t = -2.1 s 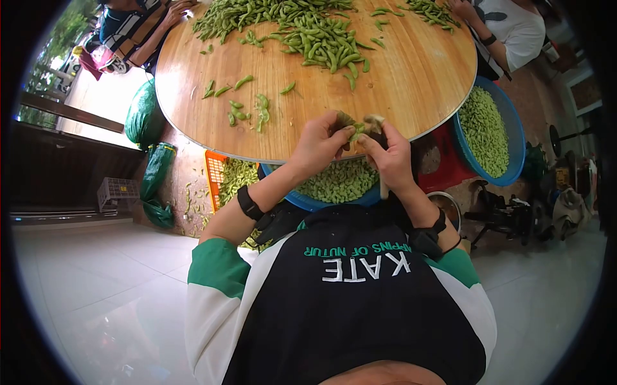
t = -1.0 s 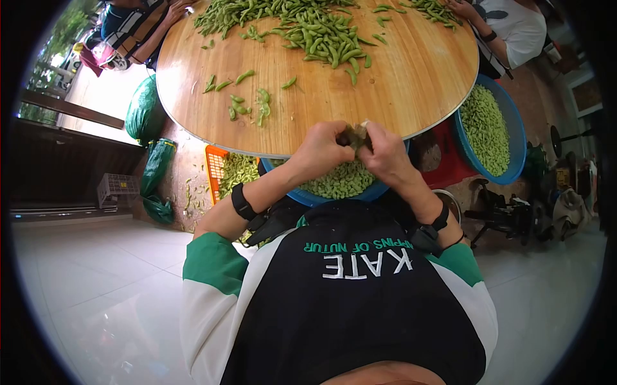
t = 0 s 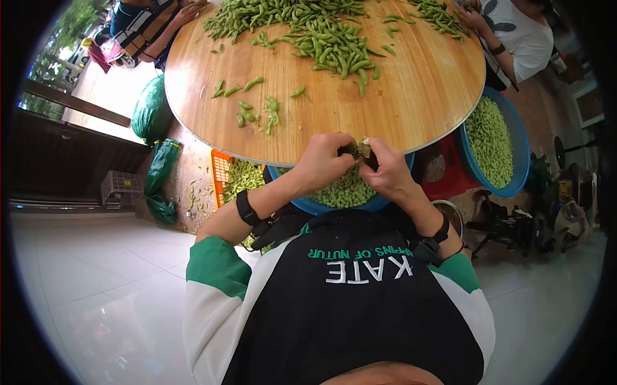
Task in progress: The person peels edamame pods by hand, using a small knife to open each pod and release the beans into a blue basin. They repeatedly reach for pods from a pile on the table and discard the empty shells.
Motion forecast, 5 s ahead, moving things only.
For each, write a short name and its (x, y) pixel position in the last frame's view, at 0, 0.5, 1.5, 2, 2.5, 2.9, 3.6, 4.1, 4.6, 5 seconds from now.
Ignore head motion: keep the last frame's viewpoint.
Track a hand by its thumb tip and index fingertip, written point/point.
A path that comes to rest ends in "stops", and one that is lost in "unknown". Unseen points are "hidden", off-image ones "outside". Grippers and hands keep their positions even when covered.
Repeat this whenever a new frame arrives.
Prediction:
small knife with pale handle: (371, 161) (382, 165) (398, 153) (400, 162) (409, 161) (402, 165) (375, 201) (381, 211) (385, 195) (378, 195)
green edamame pod: hidden hidden hidden hidden (381, 76) (388, 109) (354, 150) (363, 151) stops
bunch of edamame pods: (337, 50) (337, 50) (336, 51) (352, 60) (346, 67) stops
clump of empty pod shells: (259, 115) (243, 108) hidden hidden hidden hidden hidden hidden hidden hidden
left hand: (347, 159)/(347, 151) (277, 100)/(275, 91) (310, 41)/(303, 35) (359, 94)/(360, 88) (380, 87)/(374, 76) (381, 119)/(378, 115) (345, 156)/(346, 154) (357, 159)/(358, 158) (359, 164)/(356, 164) (356, 168)/(351, 167)
right hand: (364, 163)/(367, 150) (371, 166)/(367, 158) (385, 143)/(382, 134) (394, 137)/(385, 125) (409, 125)/(398, 115) (402, 126)/(385, 115) (369, 161)/(352, 152) (377, 165)/(365, 157) (371, 159)/(368, 150) (365, 164)/(363, 156)

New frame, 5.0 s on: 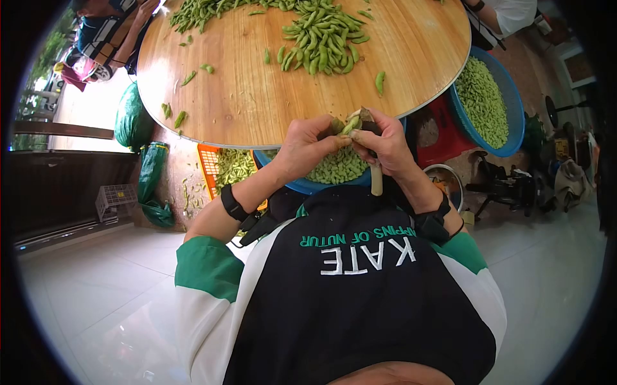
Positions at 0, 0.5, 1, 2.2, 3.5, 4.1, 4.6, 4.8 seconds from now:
small knife with pale handle: (374, 166) (369, 165) (364, 146) (372, 172) (385, 181) (386, 167) (373, 166) (373, 168)
green edamame pod: (351, 125) (350, 129) (345, 135) (345, 142) (251, 82) stops
green edamame pod: (380, 82) (380, 82) (380, 82) (380, 82) (385, 77) (370, 106) (351, 106) (348, 107)
left hand: (346, 140)/(340, 139) (342, 141)/(340, 144) (337, 149)/(329, 148) (332, 140)/(338, 136) (383, 88)/(375, 80) (356, 111)/(358, 118) (334, 107)/(340, 110) (334, 110)/(345, 113)
right hand: (355, 133)/(352, 126) (351, 139)/(346, 129) (349, 142)/(352, 126) (354, 139)/(348, 138) (377, 144)/(367, 146) (382, 125)/(367, 115) (364, 118)/(351, 110) (365, 121)/(351, 114)

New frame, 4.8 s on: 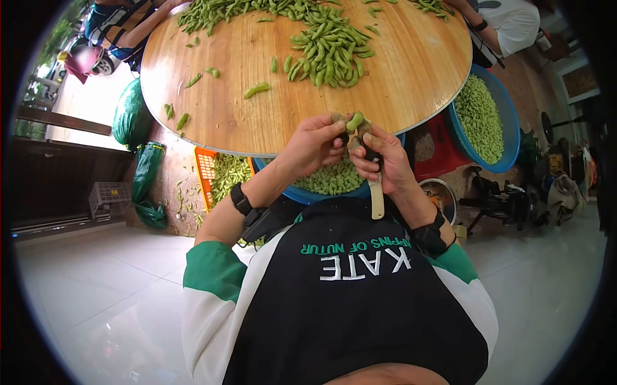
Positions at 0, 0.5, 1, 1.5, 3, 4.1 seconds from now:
small knife with pale handle: (375, 181) (377, 179) (373, 156) (362, 169) (365, 181) (379, 189)
green edamame pod: (355, 121) (357, 128) (357, 154) (232, 104) stops
green edamame pod: (287, 64) (287, 64) (287, 64) (276, 65) (344, 122) (354, 133)
left hand: (340, 123)/(350, 126) (347, 135)/(346, 141) (350, 168)/(347, 165) (273, 79)/(275, 73) (333, 124)/(339, 125) (341, 135)/(342, 139)
right hand: (369, 136)/(356, 128) (369, 145)/(358, 141) (364, 154)/(366, 141) (346, 171)/(350, 162) (356, 143)/(339, 125) (365, 146)/(350, 137)

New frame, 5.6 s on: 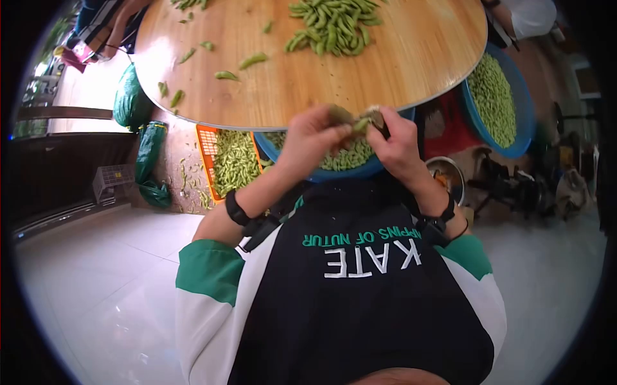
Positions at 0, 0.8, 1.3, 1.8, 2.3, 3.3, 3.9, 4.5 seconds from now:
small knife with pale handle: (384, 132) (369, 143) (378, 143) (376, 153) (374, 157) (380, 166) (376, 168) (382, 162)
green edamame pod: (361, 125) (250, 66) (245, 68) stops
short green edamame pod: (268, 27) (268, 27) (272, 26) (329, 75) (347, 98) (356, 108) (353, 120) (361, 130)
left hand: (349, 127)/(351, 123) (248, 69)/(249, 63) (271, 27)/(261, 25) (327, 87)/(325, 71) (337, 100)/(342, 98) (351, 115)/(350, 110) (344, 120)/(349, 116) (351, 131)/(352, 132)
right hand: (368, 127)/(369, 116) (362, 144)/(352, 127) (359, 136)/(352, 117) (363, 114)/(349, 95) (355, 118)/(347, 114) (371, 127)/(351, 108) (363, 136)/(348, 115) (370, 129)/(361, 124)

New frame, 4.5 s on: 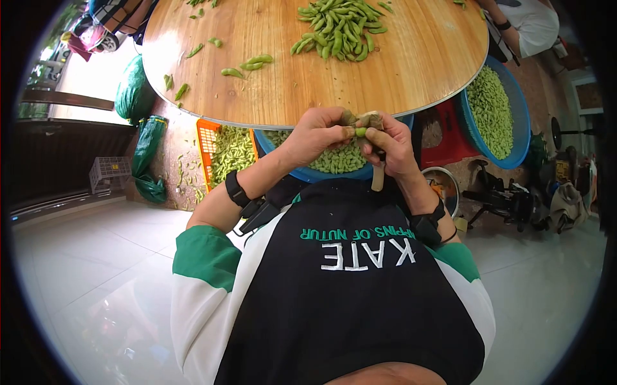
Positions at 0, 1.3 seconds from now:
left hand: (351, 133)/(351, 134) (290, 47)/(289, 41)
right hand: (369, 131)/(360, 126) (357, 142)/(350, 133)

